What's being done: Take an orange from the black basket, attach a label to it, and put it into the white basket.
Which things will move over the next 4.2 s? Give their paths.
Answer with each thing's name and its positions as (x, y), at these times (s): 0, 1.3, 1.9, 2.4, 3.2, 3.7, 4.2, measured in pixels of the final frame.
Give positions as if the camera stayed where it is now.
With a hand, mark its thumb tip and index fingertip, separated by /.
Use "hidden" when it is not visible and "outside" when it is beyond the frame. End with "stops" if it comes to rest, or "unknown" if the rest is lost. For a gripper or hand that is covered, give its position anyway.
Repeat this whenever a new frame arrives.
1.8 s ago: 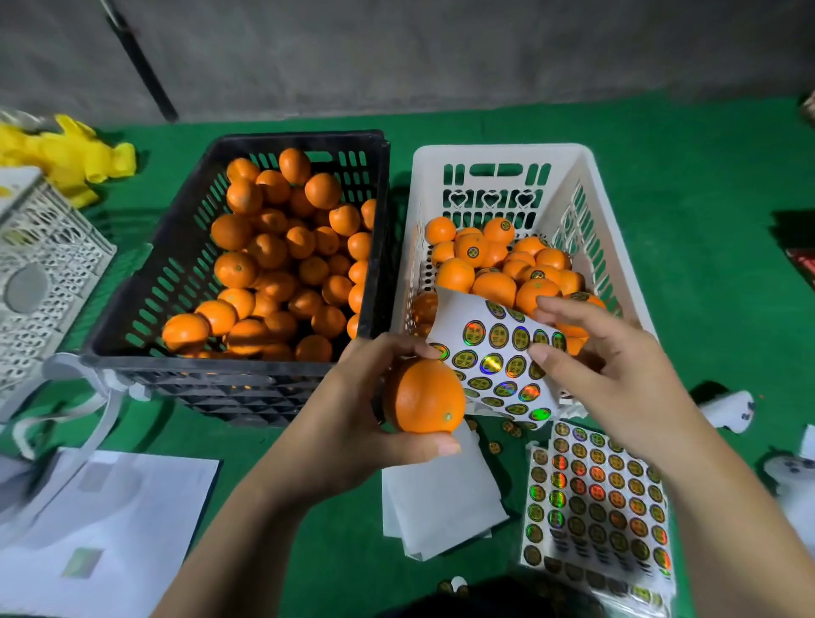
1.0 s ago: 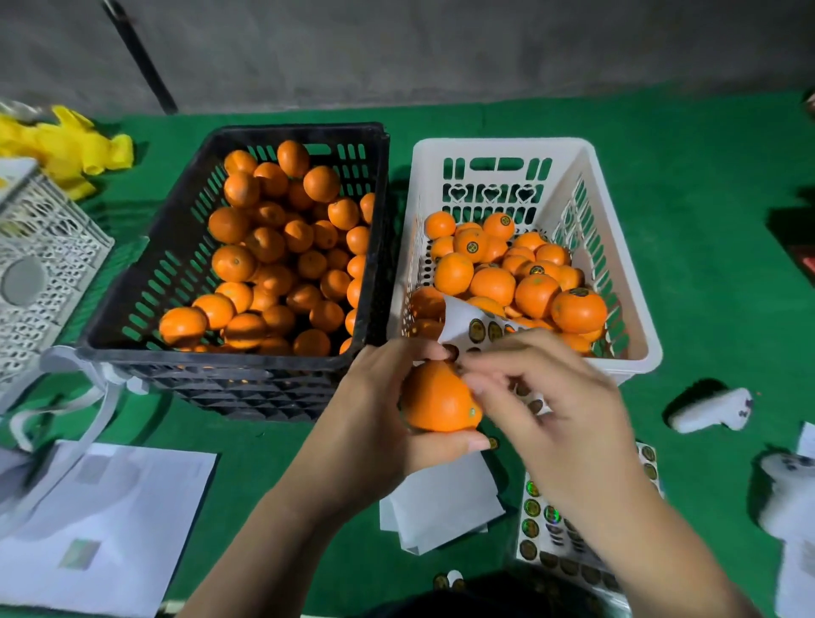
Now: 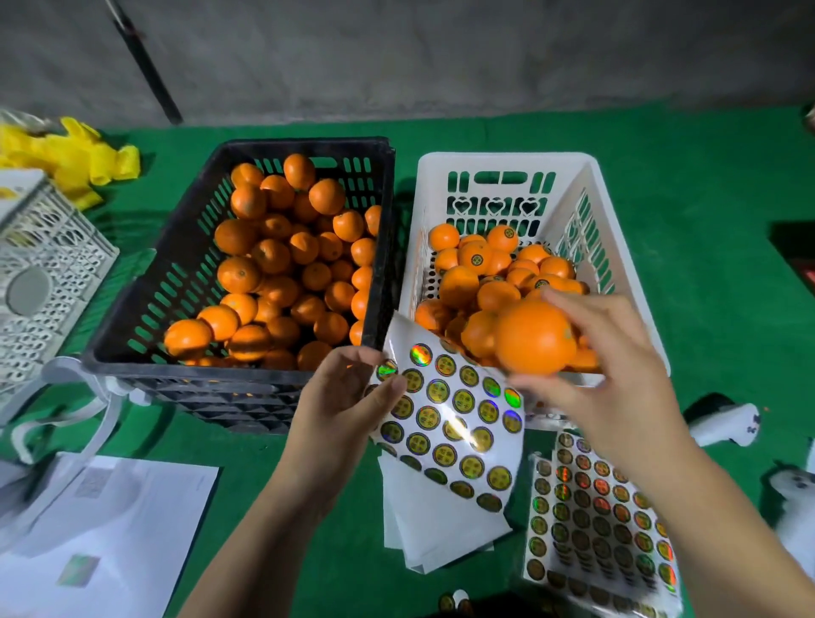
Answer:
sheet of holographic stickers: (448, 415) (471, 298) (473, 304) (467, 307) (465, 332) (480, 380) (516, 424)
orange: hidden hidden hidden hidden (403, 331) (432, 395) (462, 410)
left hand: (399, 384)/(388, 366) (376, 271)/(385, 266) (309, 268)/(311, 226) (304, 240)/(299, 223) (421, 353)/(398, 334) (467, 421)/(435, 324) (485, 450)/(479, 342)
right hand: (509, 385)/(541, 293) (520, 321)/(508, 317) (514, 321)/(501, 311) (509, 317)/(499, 309) (522, 333)/(517, 299) (484, 344)/(483, 305) (518, 359)/(503, 355)

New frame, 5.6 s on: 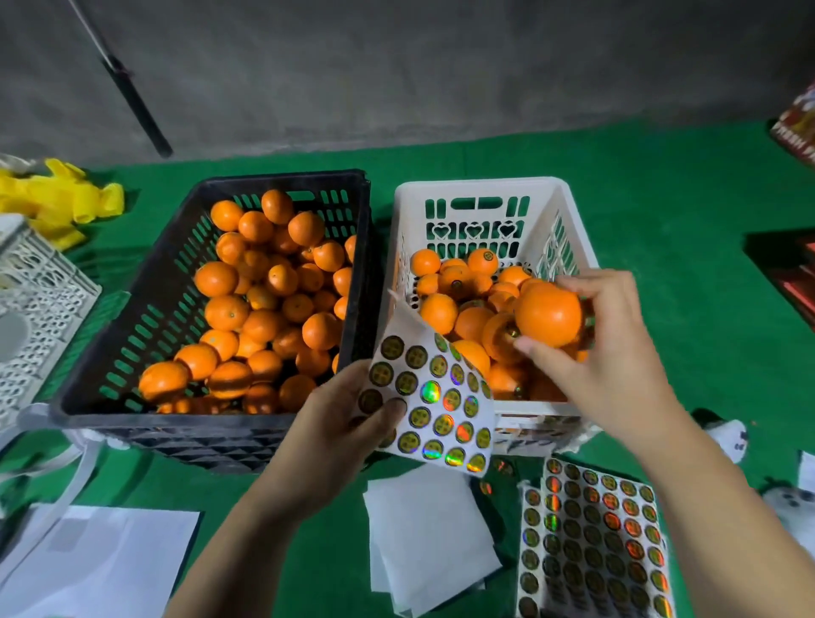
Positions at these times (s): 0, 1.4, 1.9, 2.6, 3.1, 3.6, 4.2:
sheet of holographic stickers: (428, 392) (391, 354) (432, 332) (437, 328) (440, 402) (464, 516) (491, 492)
orange: hidden hidden hidden (327, 288) (364, 420) (378, 496) (405, 484)
left hand: (400, 404)/(408, 380) (353, 366)/(364, 327) unknown
right hand: (519, 347)/(555, 287) (450, 347)/(425, 346) (467, 351)/(456, 324) (473, 344)/(464, 317) (459, 404)/(510, 330) (458, 447)/(436, 424) (502, 441)/(515, 480)

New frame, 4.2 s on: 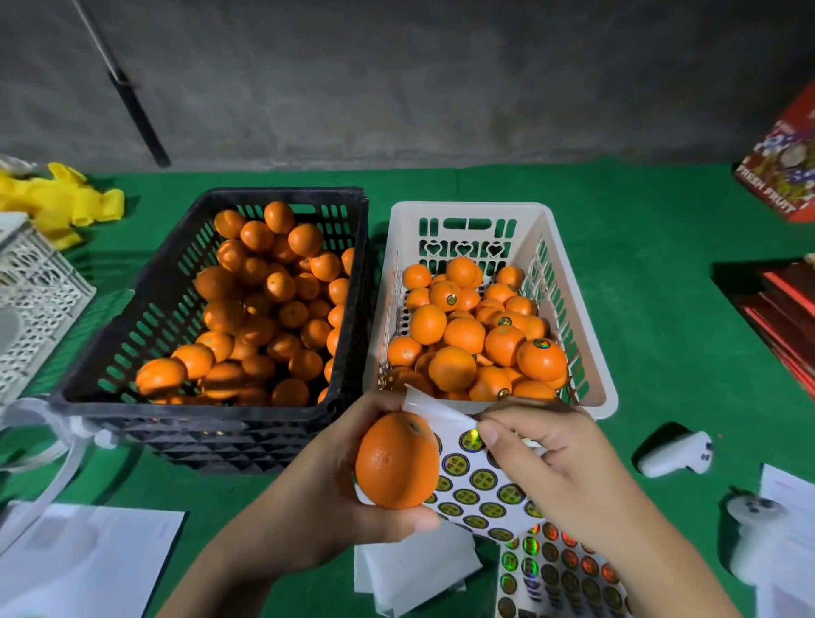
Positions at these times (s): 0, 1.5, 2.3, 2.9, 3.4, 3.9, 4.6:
sheet of holographic stickers: (474, 469) (425, 538) (451, 512) (410, 357) (429, 330) (428, 343) (426, 337)
orange: (397, 460) (392, 452) (420, 407) hidden hidden hidden hidden
left hand: (437, 517)/(421, 408) (431, 495)/(421, 416) (419, 485)/(432, 384) (366, 383)/(374, 337) (314, 320)/(319, 283) (296, 306)/(297, 279) (364, 303)/(337, 270)
right hand: (484, 424)/(495, 462) (432, 459)/(419, 430) (427, 457)/(430, 363) (479, 335)/(449, 333) (464, 342)/(459, 328) (467, 350)/(458, 337) (465, 344)/(457, 325)

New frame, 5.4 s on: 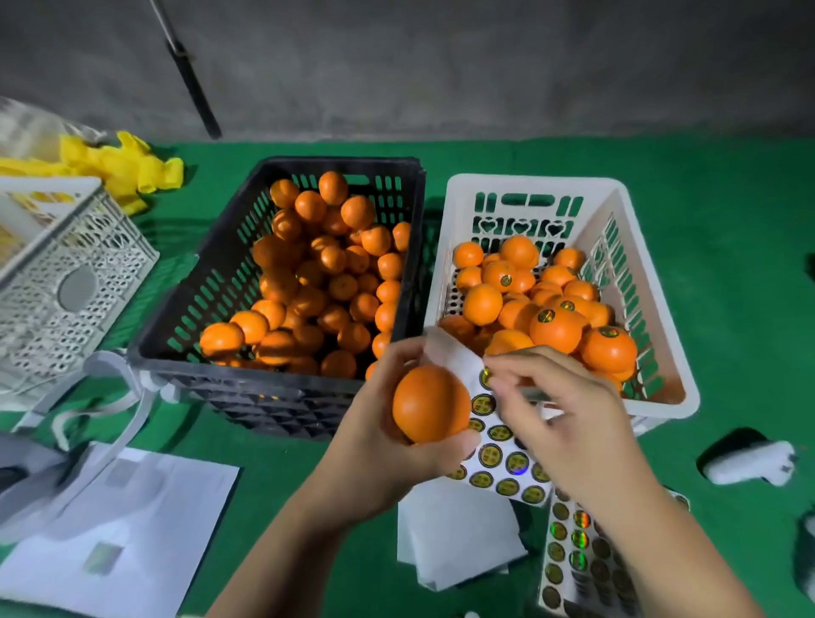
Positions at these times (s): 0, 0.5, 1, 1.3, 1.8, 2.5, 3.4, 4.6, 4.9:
sheet of holographic stickers: (490, 427) (520, 462) (529, 470) (500, 458) (511, 531) (480, 376) (475, 346) (515, 525) (474, 506)
orange: (430, 404) (460, 420) (464, 416) (471, 411) (477, 427) (473, 416) (475, 394) (477, 428) (466, 421)
left hand: (474, 444)/(437, 350) (506, 465)/(473, 343) (507, 457)/(480, 335) (517, 461)/(481, 332) (507, 473)/(484, 341) (516, 456)/(484, 318) (508, 426)/(474, 319) (502, 403)/(503, 392) (507, 423)/(507, 410)
right hand: (492, 381)/(486, 360) (524, 391)/(509, 394) (536, 383)/(521, 411) (597, 334)/(583, 330) (503, 446)/(466, 391) (498, 437)/(500, 430) (525, 402)/(524, 410) (519, 404)/(510, 393) (514, 415)/(507, 402)

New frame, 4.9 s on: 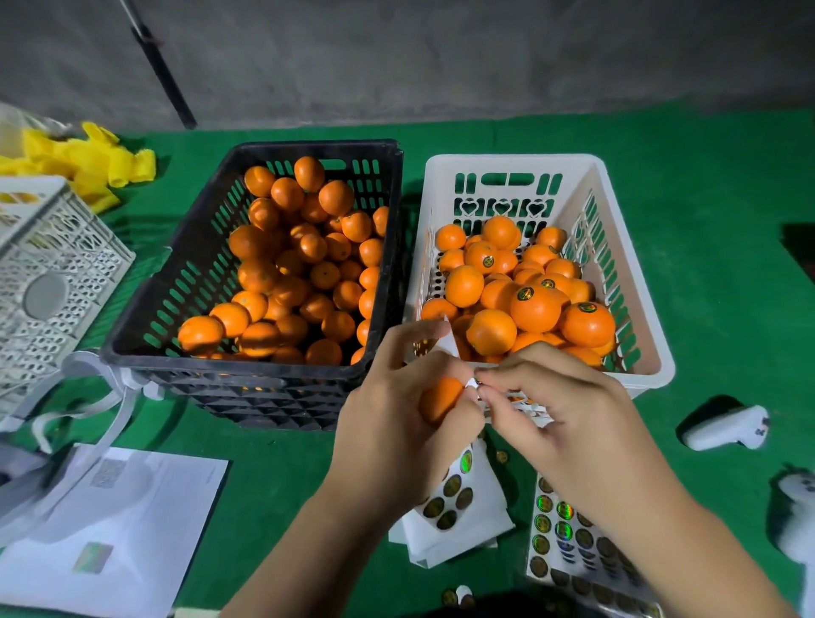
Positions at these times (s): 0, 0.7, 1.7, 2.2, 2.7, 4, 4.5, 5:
sheet of holographic stickers: (451, 482) (441, 490) (497, 454) (468, 448) (492, 442) hidden (436, 303) (439, 302)
orange: (442, 399) (451, 407) (451, 405) (444, 395) (476, 377) hidden hidden hidden
left hand: (481, 399)/(482, 386) (483, 421)/(482, 412) (450, 364)/(460, 359) (420, 346)/(450, 351) (445, 328)/(486, 332) unknown
right hand: (489, 391)/(483, 379) (502, 398)/(513, 404) (512, 371)/(516, 385) (461, 436)/(460, 379) (477, 419)/(476, 330) unknown

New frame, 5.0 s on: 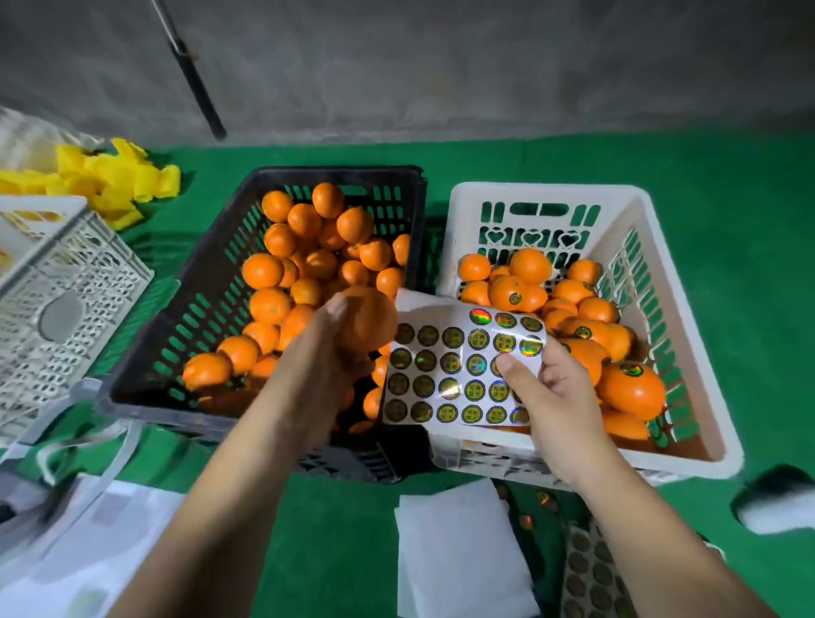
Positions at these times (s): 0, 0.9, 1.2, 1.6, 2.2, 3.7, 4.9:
sheet of holographic stickers: (463, 362) (495, 517) (523, 554) (537, 571) (478, 581) (458, 476) (508, 393)
orange: (363, 320) (426, 513) (444, 516) (458, 536) (452, 507) (592, 366) hidden
left hand: (342, 294)/(369, 296) (451, 549)/(433, 452) (457, 544)/(450, 458) (464, 567)/(476, 466) (473, 544)/(465, 437) (410, 428)/(382, 360) unknown
right hand: (500, 355)/(501, 326) (503, 480)/(505, 424) (521, 473)/(505, 496) (554, 456)/(535, 457) (504, 518)/(483, 476) (575, 385)/(605, 335) (551, 363)/(544, 344)

